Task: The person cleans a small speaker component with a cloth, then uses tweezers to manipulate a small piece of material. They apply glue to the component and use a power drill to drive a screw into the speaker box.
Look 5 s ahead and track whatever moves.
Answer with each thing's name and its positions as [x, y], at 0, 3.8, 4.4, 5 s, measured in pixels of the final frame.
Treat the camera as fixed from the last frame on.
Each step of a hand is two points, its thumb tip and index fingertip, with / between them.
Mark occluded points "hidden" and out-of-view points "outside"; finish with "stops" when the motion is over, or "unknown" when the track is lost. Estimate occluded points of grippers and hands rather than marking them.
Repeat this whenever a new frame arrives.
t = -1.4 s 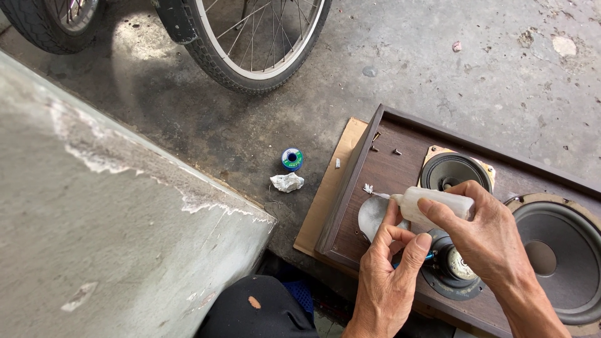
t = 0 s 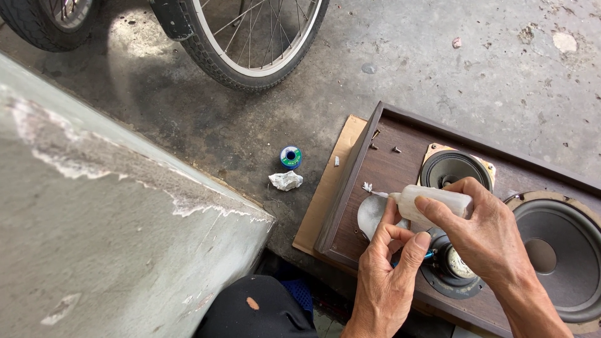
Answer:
left hand: [423, 240]/[419, 244] outside [412, 284]/[412, 295] [428, 272]/[437, 279]

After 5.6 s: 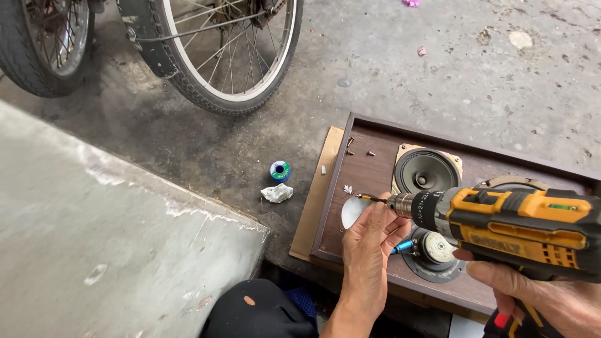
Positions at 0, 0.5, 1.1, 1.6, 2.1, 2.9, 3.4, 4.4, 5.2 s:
yellow and black cordless drill: [512, 228] [497, 224] [492, 223] [484, 212] [424, 134] [421, 125] [415, 125] [419, 126] [420, 129]
left hand: [385, 205]/[393, 194] [379, 201]/[385, 191] [375, 199]/[383, 189] [372, 197]/[384, 190] [323, 200]/[318, 181] [344, 185]/[332, 158] stops
right hand: [469, 262]/[458, 252] [457, 257]/[450, 241] [452, 258]/[451, 243] [451, 254]/[455, 257] [429, 200]/[416, 176] [413, 195]/[402, 189] [409, 191]/[405, 193] [411, 192]/[408, 191] [412, 192]/[411, 191]

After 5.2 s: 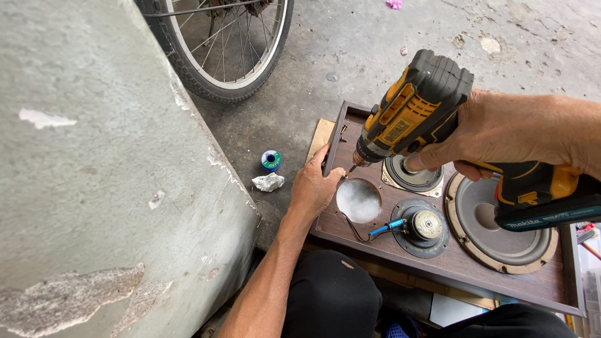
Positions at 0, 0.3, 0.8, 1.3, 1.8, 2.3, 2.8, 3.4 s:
yellow and black cordless drill: [418, 108] [416, 108] [415, 110] [413, 113] [407, 115] [410, 113] [402, 123] [402, 126]
left hand: [341, 170]/[328, 144] [341, 170]/[327, 144] [341, 169]/[328, 144] [340, 169]/[327, 143] [340, 170]/[327, 144] [341, 169]/[328, 144] [340, 170]/[328, 144] [345, 170]/[334, 130]
right hand: [411, 165]/[407, 167] [411, 167]/[408, 170] [410, 167]/[405, 168] [410, 171]/[430, 177] [409, 171]/[398, 160] [411, 173]/[403, 169] [414, 171]/[394, 158] [410, 170]/[395, 144]

